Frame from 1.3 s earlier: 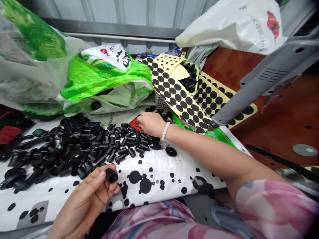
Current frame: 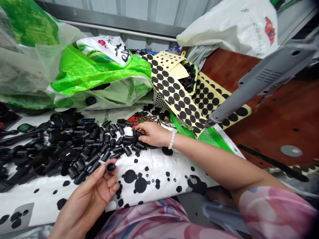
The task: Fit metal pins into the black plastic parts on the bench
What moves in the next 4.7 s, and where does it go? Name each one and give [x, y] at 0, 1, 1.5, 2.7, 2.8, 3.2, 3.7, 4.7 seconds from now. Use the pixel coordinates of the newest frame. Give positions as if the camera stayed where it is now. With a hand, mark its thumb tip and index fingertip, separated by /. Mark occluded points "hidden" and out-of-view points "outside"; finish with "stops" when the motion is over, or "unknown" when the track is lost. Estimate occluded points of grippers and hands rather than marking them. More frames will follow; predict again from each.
black plastic cylinder: [111, 168] [136, 162] hidden [137, 164] stops
black plastic wheel disc: hidden hidden [146, 149] [123, 160] [124, 160] [127, 163] [131, 167] [128, 168]
metal pin: hidden hidden hidden [139, 152] [133, 159] [133, 162] hidden hidden
left hand: [109, 167]/[114, 160] [138, 168]/[135, 158] [146, 164]/[141, 145] [117, 155]/[131, 154] [118, 155]/[132, 156] [126, 159]/[133, 163] [128, 158]/[136, 158] [131, 175]/[136, 165]
right hand: [139, 137]/[134, 131] [158, 120]/[158, 117] [147, 146]/[145, 142] [148, 148]/[143, 151] [143, 155]/[138, 158] [139, 167]/[139, 169] [136, 164]/[130, 168] [133, 170]/[135, 174]

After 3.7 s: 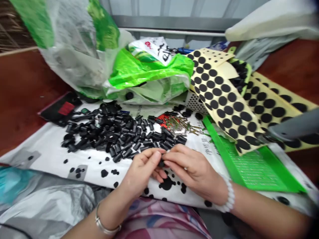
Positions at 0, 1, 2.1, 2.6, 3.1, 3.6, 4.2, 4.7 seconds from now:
black plastic cylinder: [167, 160] [167, 160] [167, 160] [167, 160] [167, 160] [167, 160] [165, 162] [167, 169]
black plastic wheel disc: [161, 161] [159, 161] [155, 165] [150, 162] [153, 158] [184, 155] [191, 162] [189, 172]
metal pin: hidden hidden hidden [151, 161] hidden hidden [183, 160] [181, 170]
left hand: [161, 152]/[165, 154] [162, 169]/[166, 161] [148, 165]/[153, 170] [144, 162]/[151, 163] [149, 161]/[156, 161] [161, 165]/[160, 154] [161, 164]/[164, 155] [161, 168]/[166, 163]
right hand: [168, 160]/[161, 161] [164, 164]/[165, 168] [153, 176]/[151, 156] [143, 179]/[148, 155] [157, 161]/[160, 164] [188, 155]/[191, 158] [195, 164]/[196, 164] [193, 175]/[192, 173]

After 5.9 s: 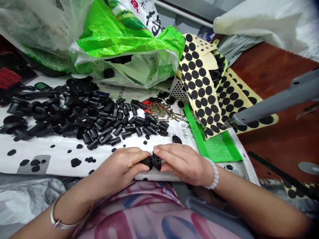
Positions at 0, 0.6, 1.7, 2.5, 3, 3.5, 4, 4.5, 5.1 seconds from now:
black plastic cylinder: [147, 161] [144, 163] [144, 149] hidden hidden hidden hidden hidden hidden
black plastic wheel disc: [157, 161] [152, 164] [150, 146] hidden hidden hidden hidden hidden hidden
black plastic wheel disc: hidden hidden hidden hidden hidden hidden [139, 141] [138, 147] [139, 147]
metal pin: hidden hidden hidden hidden hidden hidden hidden [169, 116] [163, 135]
left hand: [148, 164]/[153, 162] [145, 167]/[144, 173] [142, 154]/[148, 149] [50, 123]/[45, 106] unknown
right hand: [161, 168]/[155, 152] [156, 173]/[148, 156] [150, 149]/[145, 147] [172, 125]/[168, 118] [169, 103]/[169, 102] [150, 120]/[145, 116] [177, 115]/[174, 119] [174, 116]/[170, 117] [162, 128]/[161, 128]

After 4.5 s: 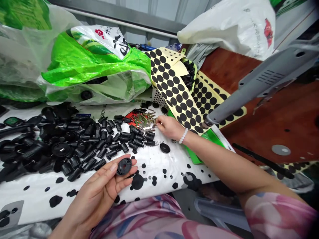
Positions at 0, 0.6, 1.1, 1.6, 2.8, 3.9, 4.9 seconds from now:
black plastic wheel disc: [124, 167] [124, 167] [128, 171] [130, 172] [134, 169] [137, 173] [139, 175]
metal pin: [155, 125] [145, 149] [134, 168] [135, 170] [137, 169] [142, 172] [133, 174]
left hand: [120, 164]/[128, 155] [121, 165]/[127, 158] [124, 169]/[131, 161] [125, 168]/[134, 164] [133, 175]/[130, 158] [134, 179]/[133, 162] [126, 182]/[132, 167]
right hand: [159, 124]/[156, 125] [143, 143]/[143, 142] [137, 165]/[135, 166] [139, 168]/[137, 171] [142, 168]/[134, 172] [146, 175]/[142, 174] [146, 173]/[143, 172]

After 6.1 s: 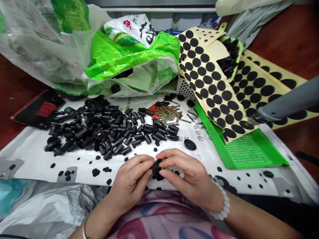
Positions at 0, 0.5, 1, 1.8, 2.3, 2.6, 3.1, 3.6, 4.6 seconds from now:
black plastic wheel disc: [158, 170] [176, 161] [174, 175] [180, 176] [182, 176] [184, 177] [184, 165] [178, 163] [169, 167]
metal pin: hidden [168, 158] [167, 172] [173, 171] [175, 171] [177, 171] [177, 159] [172, 159] hidden
black plastic cylinder: hidden hidden hidden hidden hidden [154, 134] [155, 135] [161, 154] [160, 165]
left hand: [146, 168]/[155, 163] [86, 141]/[82, 133] [101, 132]/[97, 126] [132, 126]/[128, 120] [156, 140]/[159, 135] [156, 137]/[156, 132] [156, 132]/[156, 129] [160, 152]/[159, 146] [160, 169]/[167, 166]
right hand: [164, 171]/[160, 170] [181, 164]/[180, 162] [181, 176]/[179, 174] [186, 179]/[185, 175] [187, 179]/[188, 175] [189, 179]/[188, 176] [189, 167]/[190, 164] [186, 168]/[184, 164] [175, 176]/[165, 159]

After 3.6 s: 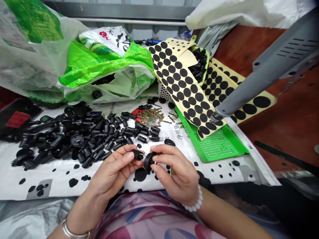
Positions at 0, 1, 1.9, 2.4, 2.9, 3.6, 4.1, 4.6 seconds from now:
black plastic wheel disc: [149, 161] [145, 167] [144, 171] [142, 166] [89, 151] [122, 172] [129, 183] [132, 170]
black plastic cylinder: [137, 155] [138, 166] [137, 171] [136, 168] [82, 154] [113, 172] [122, 182] [126, 172]
left hand: [135, 154]/[136, 148] [138, 170]/[145, 166] [139, 174]/[146, 175] [137, 174]/[141, 174] [80, 160]/[82, 150] [116, 177]/[123, 166] [124, 186]/[126, 190] [125, 176]/[131, 174]
right hand: [157, 165]/[153, 162] [148, 174]/[140, 159] [146, 178]/[137, 162] [142, 174]/[138, 159] [136, 163]/[131, 146] [120, 177]/[115, 164] unknown

